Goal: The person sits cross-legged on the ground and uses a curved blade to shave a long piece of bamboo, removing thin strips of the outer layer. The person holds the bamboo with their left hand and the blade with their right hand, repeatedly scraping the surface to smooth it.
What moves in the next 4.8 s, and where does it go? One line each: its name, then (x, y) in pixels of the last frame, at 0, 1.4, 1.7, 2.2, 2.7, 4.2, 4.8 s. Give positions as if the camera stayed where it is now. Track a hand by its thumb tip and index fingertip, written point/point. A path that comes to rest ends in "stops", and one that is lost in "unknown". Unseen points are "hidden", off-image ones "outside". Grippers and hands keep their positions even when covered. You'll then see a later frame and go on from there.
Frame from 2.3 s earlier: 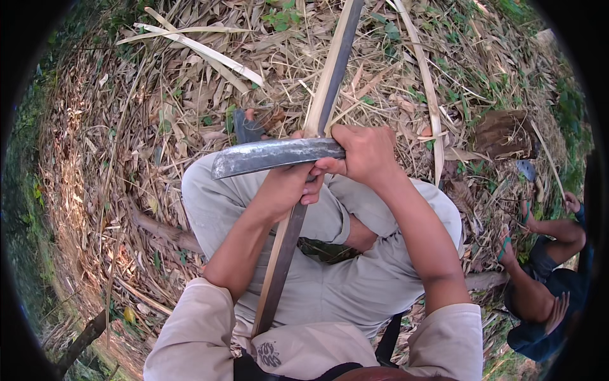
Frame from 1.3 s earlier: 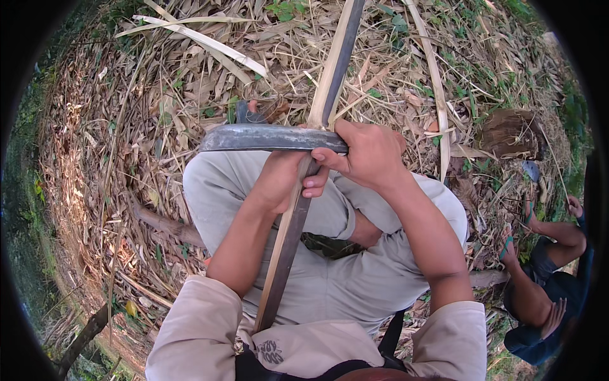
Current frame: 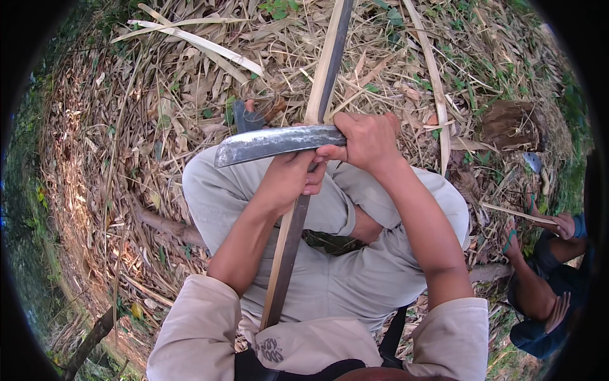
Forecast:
long split bamboo piece: (315, 118) (317, 120) (302, 135) (305, 127) (312, 125) (346, 104) (320, 119)
curved machete: (300, 138) (291, 138) (395, 47) (300, 92) (285, 142) (326, 77) (369, 45)
left hand: (319, 143)/(320, 155) (317, 145)/(324, 155) (301, 151)/(314, 155) (305, 137)/(318, 142) (305, 149)/(312, 158) (351, 101)/(349, 123) (331, 135)/(329, 140)
right hand: (312, 155)/(346, 131) (307, 156)/(345, 134) (402, 70)/(408, 99) (327, 111)/(357, 127) (305, 159)/(343, 147) (346, 104)/(378, 115) (377, 68)/(394, 89)

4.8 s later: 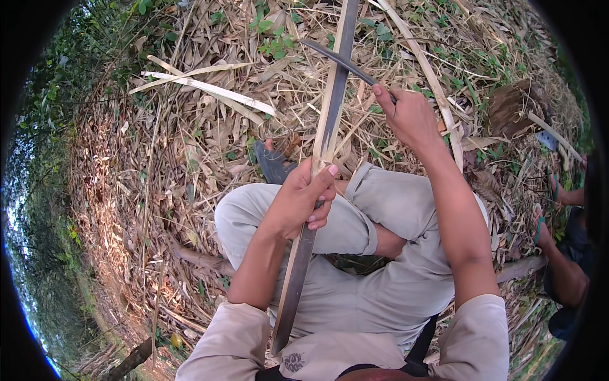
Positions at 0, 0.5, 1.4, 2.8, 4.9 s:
long split bamboo piece: (324, 152) (324, 162) (319, 166) (317, 144) (312, 159)
curved machete: (357, 71) (318, 148) (331, 105) (299, 160) (377, 59)
left hand: (335, 166)/(335, 170) (337, 168)/(332, 175) (328, 184)/(325, 189) (321, 165)/(327, 173) (313, 172)/(328, 179)
right hand: (367, 93)/(391, 108) (333, 151)/(364, 141) (344, 114)/(370, 121) (314, 173)/(346, 161) (388, 70)/(404, 101)

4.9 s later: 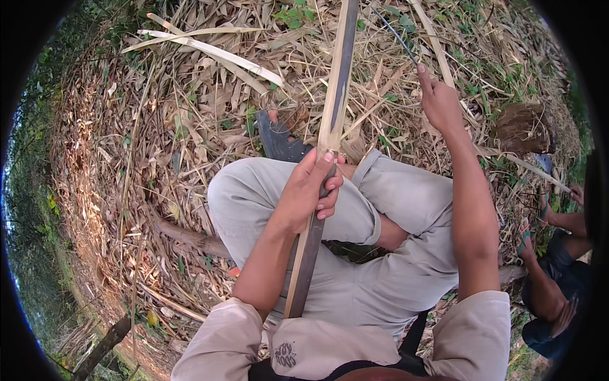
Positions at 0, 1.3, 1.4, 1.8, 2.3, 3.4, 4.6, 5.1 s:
long split bamboo piece: (329, 138) (337, 132) (336, 126) (336, 123) (343, 133) (347, 151) (343, 143) (341, 148)
curved machete: (407, 50) (334, 147) (335, 142) (344, 139) (331, 147) (333, 129) (336, 122) (332, 124)
left hand: (330, 153)/(343, 162) (342, 151)/(348, 165) (334, 143)/(346, 162) (327, 137)/(341, 158) (361, 173)/(355, 173) (369, 188)/(356, 178) (351, 164)/(353, 165) (350, 171)/(349, 176)
right hand: (418, 63)/(423, 96) (347, 159)/(375, 145) (345, 158)/(374, 142) (391, 149)/(397, 132) (377, 157)/(385, 151) (376, 143)/(387, 140) (377, 131)/(387, 130) (374, 139)/(383, 138)

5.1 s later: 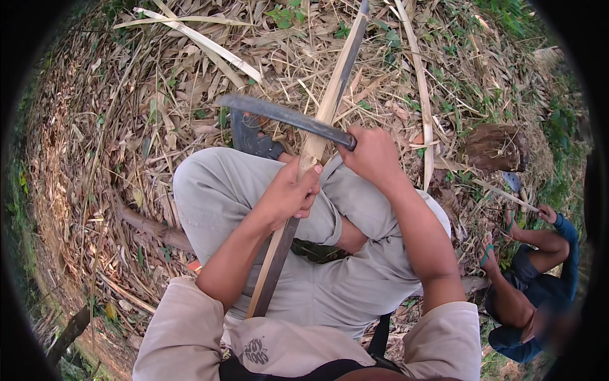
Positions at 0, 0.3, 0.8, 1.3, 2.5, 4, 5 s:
long split bamboo piece: (313, 146) (315, 142) (315, 128) (314, 146) (315, 126) (317, 134) (315, 142)
curved machete: (306, 123) (310, 122) (301, 138) (332, 94) (293, 135) (298, 151) (312, 120)
left hand: (320, 169)/(317, 174) (320, 165)/(318, 168) (315, 169)/(314, 173) (321, 166)/(320, 165) (313, 160)/(317, 164) (321, 184)/(313, 179) (324, 180)/(316, 173)
right hand: (345, 142)/(355, 142) (347, 136)/(357, 136) (341, 155)/(351, 153) (353, 125)/(363, 126) (335, 150)/(345, 150) (340, 149)/(346, 145) (348, 132)/(356, 132)

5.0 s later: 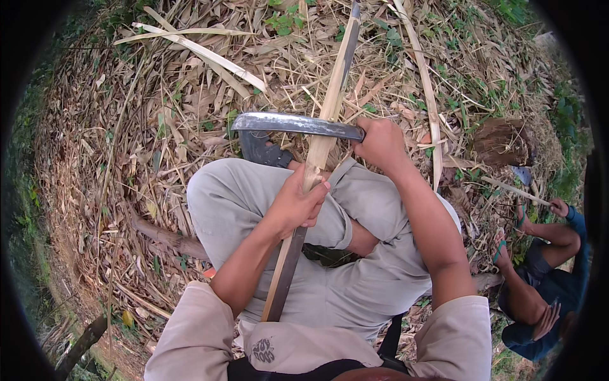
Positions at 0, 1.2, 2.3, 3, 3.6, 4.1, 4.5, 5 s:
long split bamboo piece: (320, 149) (298, 116) (319, 148) (311, 158) (315, 158) (318, 150) (313, 162) (322, 155)
curved machete: (316, 126) (324, 89) (300, 125) (291, 143) (319, 109) (313, 108) (300, 152) (365, 66)
left hand: (331, 185)/(323, 179) (299, 129)/(309, 132) (316, 171)/(315, 153) (328, 160)/(325, 156) (334, 171)/(324, 167) (335, 164)/(329, 165) (329, 169)/(321, 167) (334, 174)/(325, 173)
right hand: (353, 135)/(361, 134) (353, 121)/(360, 124) (343, 148)/(348, 138) (335, 155)/(346, 150) (354, 129)/(359, 127) (349, 133)/(355, 131) (345, 139)/(354, 135) (378, 106)/(384, 103)

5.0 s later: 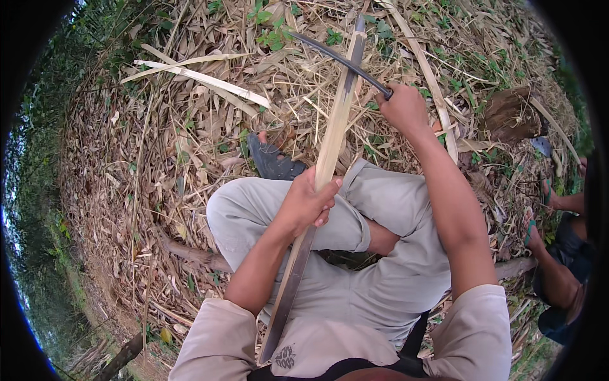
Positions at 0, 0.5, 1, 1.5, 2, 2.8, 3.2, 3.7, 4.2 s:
long split bamboo piece: (326, 164) (315, 166) (322, 161) (320, 171) (318, 173) (324, 163) (320, 163) stops
curved machete: (355, 68) (338, 88) (331, 111) (306, 157) (298, 161) (315, 134) (330, 95) (310, 145) (316, 126)
left hand: (340, 180)/(333, 181) (332, 183)/(325, 182) (335, 178)/(332, 175) (323, 172)/(332, 170) (327, 166)/(327, 176) (332, 174)/(328, 187) (327, 175)/(325, 189) (327, 178)/(324, 190) (328, 170)/(325, 182)
right hand: (376, 105)/(382, 100) (372, 109)/(377, 106) (368, 122)/(376, 119) (348, 160)/(352, 148) (342, 159)/(344, 151) (351, 139)/(358, 135) (364, 116)/(371, 115) (352, 140)/(359, 137) (350, 139)/(358, 136)

